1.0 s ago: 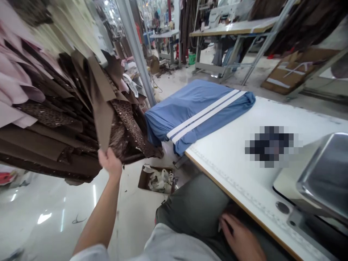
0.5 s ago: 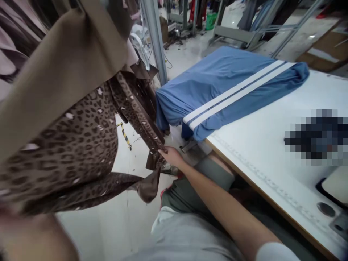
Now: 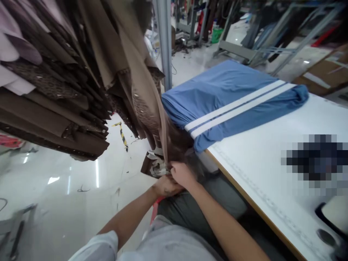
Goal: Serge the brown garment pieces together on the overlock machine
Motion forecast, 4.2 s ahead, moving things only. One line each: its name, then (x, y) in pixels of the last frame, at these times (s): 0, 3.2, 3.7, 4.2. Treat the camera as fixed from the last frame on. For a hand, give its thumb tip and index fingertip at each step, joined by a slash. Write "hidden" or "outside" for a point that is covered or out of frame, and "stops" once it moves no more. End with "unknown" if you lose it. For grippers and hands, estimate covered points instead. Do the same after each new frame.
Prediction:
brown and leopard-print garment pieces: (144, 102) hidden (229, 159) outside

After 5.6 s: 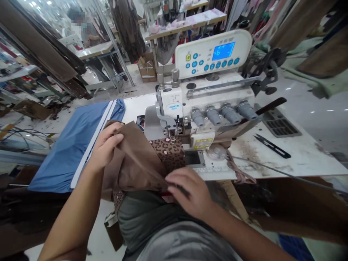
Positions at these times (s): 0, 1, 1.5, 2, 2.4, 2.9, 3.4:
brown and leopard-print garment pieces: (140, 161) (144, 173) (146, 165) (136, 157) (135, 153) (150, 154) (145, 154)
left hand: (124, 133)/(126, 132) (129, 172)/(136, 170) (163, 147)/(166, 147) (175, 162)/(177, 145) (169, 150)/(170, 139) (160, 125)/(160, 131) (150, 105)/(148, 109)
right hand: (169, 188)/(165, 181) (171, 206)/(165, 203) (173, 206)/(177, 215) (179, 201)/(184, 212) (178, 195)/(182, 206) (176, 165)/(183, 178) (177, 169)/(176, 176)

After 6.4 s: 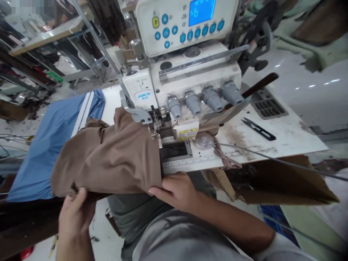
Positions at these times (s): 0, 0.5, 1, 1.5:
left hand: (90, 182)/(90, 168) (96, 185)/(97, 175) (60, 172)/(62, 161) (150, 192)/(145, 181)
right hand: (151, 188)/(168, 197) (153, 180)/(169, 191) (153, 176)/(166, 187) (154, 203)/(163, 203)

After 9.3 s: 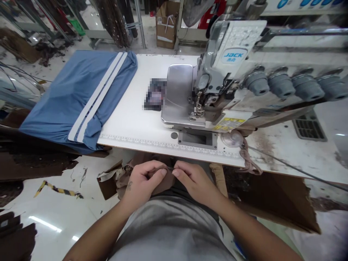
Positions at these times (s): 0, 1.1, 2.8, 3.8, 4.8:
brown and leopard-print garment pieces: (158, 181) (156, 179) (142, 179) (167, 146) (177, 141)
left hand: (165, 169)/(167, 173) (163, 163)/(164, 169) (171, 175)/(176, 178) (170, 100)/(172, 100) (187, 112)/(191, 112)

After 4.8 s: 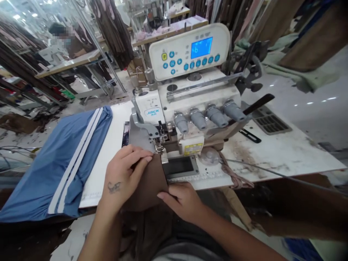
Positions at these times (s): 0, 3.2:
brown and leopard-print garment pieces: (147, 188) (120, 200)
right hand: (158, 193)/(174, 206) (170, 214)/(174, 225)

